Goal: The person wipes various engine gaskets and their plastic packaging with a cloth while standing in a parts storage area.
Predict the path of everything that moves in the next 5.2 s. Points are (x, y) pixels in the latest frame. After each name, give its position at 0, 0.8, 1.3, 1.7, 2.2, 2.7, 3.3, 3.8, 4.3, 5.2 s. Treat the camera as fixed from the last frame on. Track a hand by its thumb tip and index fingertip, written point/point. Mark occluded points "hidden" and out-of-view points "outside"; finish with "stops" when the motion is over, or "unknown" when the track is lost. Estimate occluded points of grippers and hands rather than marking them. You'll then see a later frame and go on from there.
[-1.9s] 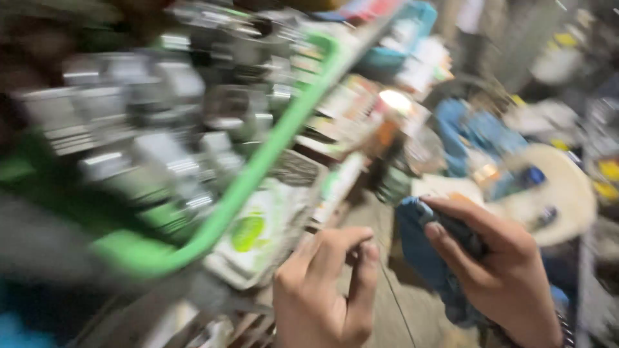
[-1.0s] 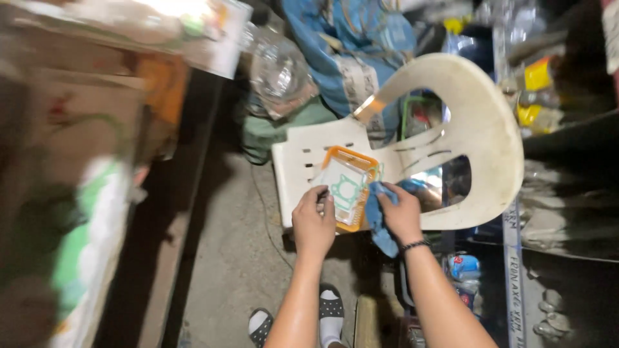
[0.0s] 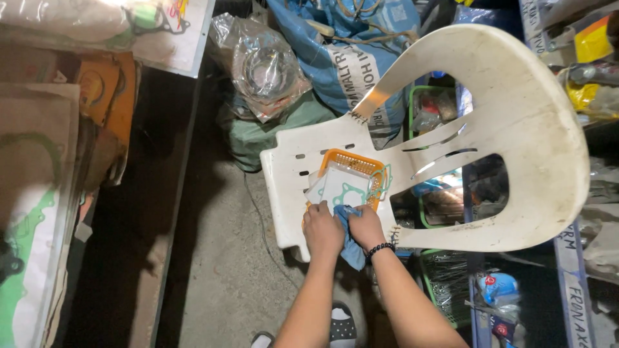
blue cloth: (349, 236) (352, 235) (410, 240) outside hidden hidden hidden hidden hidden hidden
white plastic packet with green gasket: (343, 191) (343, 193) (376, 171) (478, 234) hidden hidden hidden hidden hidden hidden
left hand: (335, 218)/(325, 204) (323, 213)/(320, 208) (347, 202)/(342, 191) (382, 342)/(363, 253) unknown
right hand: (350, 217)/(353, 213) (357, 218)/(357, 214) (419, 212)/(420, 191) outside/(598, 292) unknown

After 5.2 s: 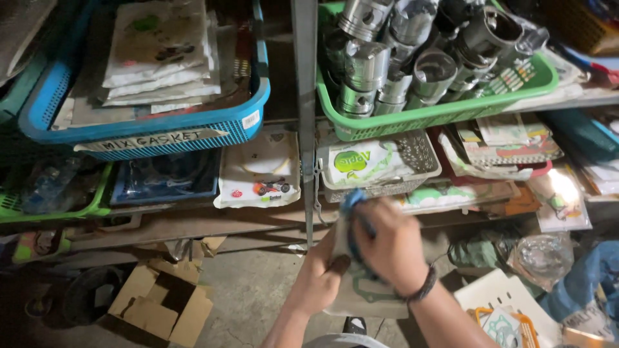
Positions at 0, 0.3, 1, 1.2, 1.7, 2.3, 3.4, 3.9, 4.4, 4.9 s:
blue cloth: (354, 215) (339, 225) (336, 203) (314, 236) (343, 215) (336, 236) (362, 203) (344, 215) (390, 235) (354, 252)
white plastic packet with green gasket: (363, 276) (367, 231) (339, 254) (335, 221) (329, 237) (324, 227) (337, 245) (337, 239) (342, 234) (333, 212)
left hand: (345, 266)/(355, 216) (349, 260)/(357, 245) (318, 237)/(338, 234) (304, 232)/(317, 225) (297, 235)/(326, 212) (289, 235)/(312, 217) (305, 242)/(313, 241) (314, 235)/(321, 221) (310, 229)/(312, 214) (346, 251)/(335, 196)
right hand: (361, 223)/(356, 209) (341, 242)/(338, 234) (348, 228)/(341, 196) (328, 274)/(312, 246) (361, 246)/(348, 213) (363, 259)/(341, 239) (376, 243)/(360, 202) (360, 249)/(339, 219) (392, 248)/(385, 224) (359, 285)/(351, 254)

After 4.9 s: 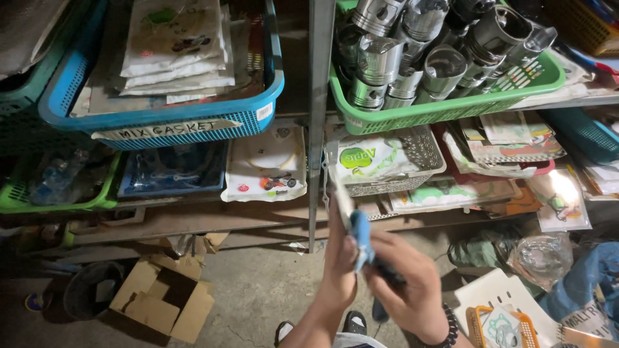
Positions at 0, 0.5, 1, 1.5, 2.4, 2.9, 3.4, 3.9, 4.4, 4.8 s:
blue cloth: (363, 242) (361, 219) (328, 246) (338, 224) (342, 196) (322, 236) (340, 234) (357, 211) (334, 257) (364, 239)
white plastic packet with green gasket: (342, 203) (332, 239) (339, 227) (333, 236) (337, 255) (330, 229) (313, 235) (340, 243) (352, 233) (350, 241)
left hand: (356, 240)/(344, 188) (294, 242)/(346, 209) (299, 231)/(340, 209) (293, 226)/(346, 205) (294, 231)/(365, 202) (277, 233)/(351, 198) (259, 234)/(297, 204) (300, 233)/(352, 210) (308, 233)/(371, 210) (305, 228)/(369, 226)
right hand: (367, 274)/(360, 243) (370, 244)/(364, 230) (332, 260)/(325, 266) (356, 249)/(340, 241) (350, 225)/(345, 215) (328, 261)/(325, 254) (353, 258)/(338, 237) (359, 246)/(350, 234) (345, 281)/(343, 267) (360, 263)/(362, 250)

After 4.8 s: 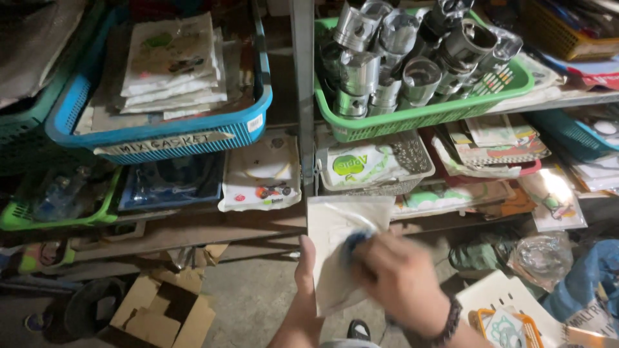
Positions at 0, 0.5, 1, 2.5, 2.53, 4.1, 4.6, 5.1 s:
blue cloth: (356, 245) (331, 259) (328, 267) (427, 238) (416, 244) (401, 263) (425, 247) (381, 278)
white plastic packet with green gasket: (343, 247) (355, 236) (326, 233) (406, 249) (414, 248) (413, 249) (416, 263) (412, 252)
left hand: (299, 236)/(362, 232) (305, 233)/(356, 206) (272, 225)/(344, 190) (365, 224)/(426, 236) (368, 225)/(426, 244) (371, 227)/(435, 220) (376, 229)/(433, 256) (367, 231)/(438, 238)
right hand: (353, 268)/(354, 255) (334, 274)/(328, 272) (332, 290)/(326, 281) (416, 262)/(418, 247) (408, 270)/(410, 254) (398, 279)/(399, 272) (413, 266)/(415, 257) (386, 291)/(385, 287)

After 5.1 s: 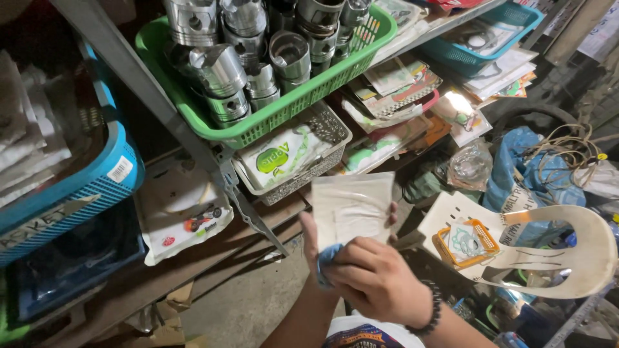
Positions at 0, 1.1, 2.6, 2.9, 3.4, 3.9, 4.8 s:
blue cloth: (328, 261) (323, 254) (373, 212) (379, 201) (372, 192) (321, 227) (401, 175)
white plastic packet with green gasket: (352, 220) (323, 215) (329, 202) (323, 200) (352, 215) (376, 218) (375, 230)
left hand: (304, 217)/(371, 197) (268, 211)/(335, 172) (308, 215)/(322, 206) (310, 215)/(324, 214) (348, 232)/(353, 215) (351, 233)/(359, 219) (360, 227)/(369, 207)
right hand: (337, 271)/(334, 268) (331, 273)/(325, 263) (366, 233)/(362, 221) (378, 223)/(373, 211) (369, 209)/(368, 196) (329, 236)/(320, 231) (390, 194)/(392, 184)

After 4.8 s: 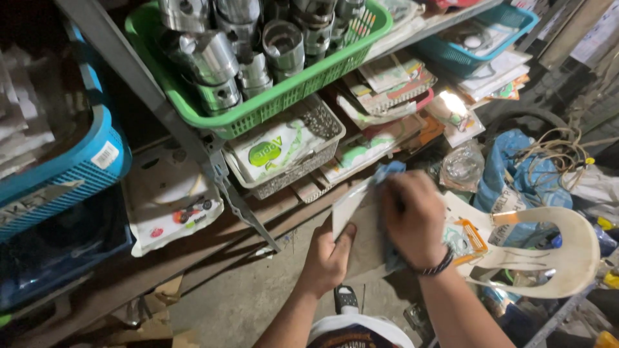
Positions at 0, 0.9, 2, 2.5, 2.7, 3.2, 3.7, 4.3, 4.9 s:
blue cloth: (390, 175) (349, 210) (364, 190) (337, 193) (349, 206) (350, 226) (347, 225) (382, 213) (328, 218)
white plastic packet with green gasket: (366, 230) (338, 190) (340, 209) (333, 202) (344, 196) (339, 203) (332, 195) (340, 197) (314, 219)
left hand: (351, 227)/(359, 208) (327, 201)/(330, 187) (319, 211)/(332, 203) (311, 223)/(324, 204) (313, 213)/(321, 210) (305, 204)/(322, 200) (302, 202)/(318, 210) (327, 198)/(286, 173) (297, 222)/(338, 200)
right hand: (380, 194)/(381, 184) (348, 224)/(345, 221) (356, 229)/(346, 208) (347, 237)/(326, 207) (341, 240)/(316, 219) (336, 273)/(316, 253) (341, 269)/(326, 253) (375, 220)/(384, 196) (340, 248)/(325, 223)

